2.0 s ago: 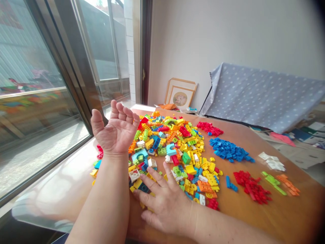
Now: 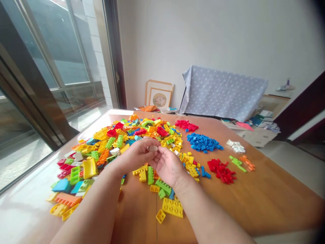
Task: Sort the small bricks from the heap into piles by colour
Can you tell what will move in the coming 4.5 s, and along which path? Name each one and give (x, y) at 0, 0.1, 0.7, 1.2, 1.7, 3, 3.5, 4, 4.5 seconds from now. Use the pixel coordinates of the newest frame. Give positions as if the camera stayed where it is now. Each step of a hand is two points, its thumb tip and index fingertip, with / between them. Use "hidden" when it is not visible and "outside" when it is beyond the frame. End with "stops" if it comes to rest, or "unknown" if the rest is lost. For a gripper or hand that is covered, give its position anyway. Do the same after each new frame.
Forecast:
small white brick: (154, 148) (155, 144) (158, 144) (158, 141) (159, 141) (155, 141) (155, 142) stops
left hand: (159, 153)/(162, 146) (158, 148)/(161, 143) (157, 143)/(161, 140) (159, 143)/(161, 143) (161, 145)/(161, 142) (157, 143)/(157, 139) (158, 145)/(157, 142) (156, 140)/(155, 139) (161, 146)/(160, 143)
right hand: (158, 146)/(156, 145) (160, 146)/(156, 144) (158, 149)/(158, 146) (157, 148)/(159, 148) (157, 147)/(158, 146) (157, 148)/(156, 143) (155, 148)/(157, 146) (162, 147)/(164, 146) (159, 146)/(161, 147)

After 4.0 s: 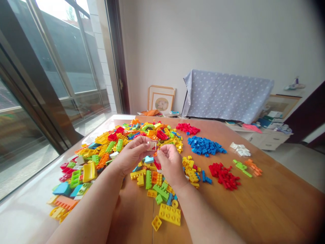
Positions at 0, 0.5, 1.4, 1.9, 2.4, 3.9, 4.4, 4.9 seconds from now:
heap of mixed coloured bricks: (131, 155) (131, 155) (131, 155) (131, 155) (131, 155) (140, 156) stops
left hand: (151, 144)/(151, 143) (156, 150)/(156, 147) (158, 155)/(157, 152) (155, 149)/(157, 147) (145, 139)/(146, 133) (110, 215)/(103, 179) (139, 193)/(130, 169) (146, 187)/(137, 165)
right hand: (158, 151)/(160, 150) (155, 150)/(158, 151) (151, 155)/(157, 154) (157, 150)/(158, 149) (156, 151)/(160, 150) (142, 168)/(145, 171) (139, 174)/(141, 176) (142, 171)/(144, 173)

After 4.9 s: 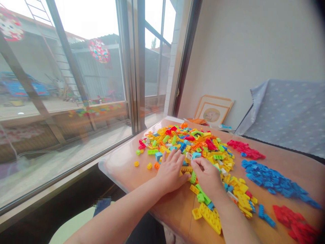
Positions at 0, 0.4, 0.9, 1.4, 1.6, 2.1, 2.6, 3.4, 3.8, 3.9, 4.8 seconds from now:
heap of mixed coloured bricks: (189, 152) (189, 153) (190, 152) (188, 151) (187, 152) (186, 151) (185, 151) (179, 141) (176, 146) stops
left hand: (192, 177)/(187, 157) (173, 168)/(169, 153) (165, 157)/(159, 150) (172, 161)/(164, 148) (149, 140)/(149, 136) unknown
right hand: (193, 162)/(192, 166) (193, 163)/(192, 166) (192, 163)/(192, 167) (192, 163)/(191, 167) (192, 163)/(191, 167) (192, 162)/(192, 167) (195, 160)/(193, 162) (156, 144)/(157, 140) (167, 149)/(166, 146) (171, 149)/(170, 146) (184, 142)/(180, 139)

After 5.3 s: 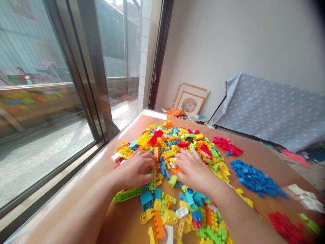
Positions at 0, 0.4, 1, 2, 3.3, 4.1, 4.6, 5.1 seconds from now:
handful of small blue bricks: hidden hidden hidden (161, 150) hidden (164, 155) (158, 158) (151, 161)
left hand: (151, 175)/(152, 174) (154, 174)/(152, 178) (143, 154)/(145, 152) (146, 166)/(155, 168) (147, 167)/(148, 164) (151, 159)/(153, 155) (129, 145)/(132, 140) (135, 150)/(136, 150)
right hand: (182, 172)/(177, 170) (181, 162)/(178, 161) (160, 159)/(162, 158) (159, 151)/(155, 148) (164, 156)/(164, 152) (163, 161)/(161, 159) (150, 169)/(151, 167) (153, 161)/(153, 162)

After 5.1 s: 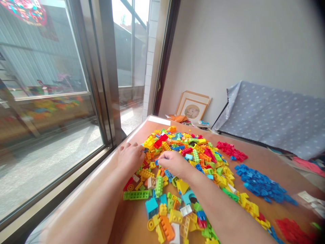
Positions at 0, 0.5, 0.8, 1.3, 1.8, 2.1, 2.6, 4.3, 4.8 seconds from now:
handful of small blue bricks: (158, 162) (172, 161) (162, 152) (159, 152) (155, 151) (164, 153) (180, 152) (143, 234) (252, 186)
left hand: (143, 152)/(144, 153) (148, 155)/(149, 156) (145, 154)/(149, 150) (142, 156)/(148, 149) (148, 148)/(150, 145) (161, 152)/(161, 150) (158, 151)/(158, 148) (155, 148)/(154, 147) (155, 147)/(154, 145)
right hand: (160, 162)/(160, 163) (167, 155)/(166, 152) (156, 157)/(156, 153) (152, 161)/(151, 158) (155, 156)/(157, 150) (160, 154)/(162, 150) (179, 145)/(178, 149) outside/(137, 238) (251, 171)/(245, 171)

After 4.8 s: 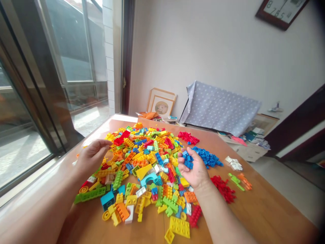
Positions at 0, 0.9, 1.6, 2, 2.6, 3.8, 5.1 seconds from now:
right hand: (187, 150)/(185, 151) (207, 147)/(206, 147) (208, 146)/(206, 146) (202, 144)/(200, 143) (168, 153)/(165, 152) (156, 167)/(152, 167) (158, 164)/(157, 162)

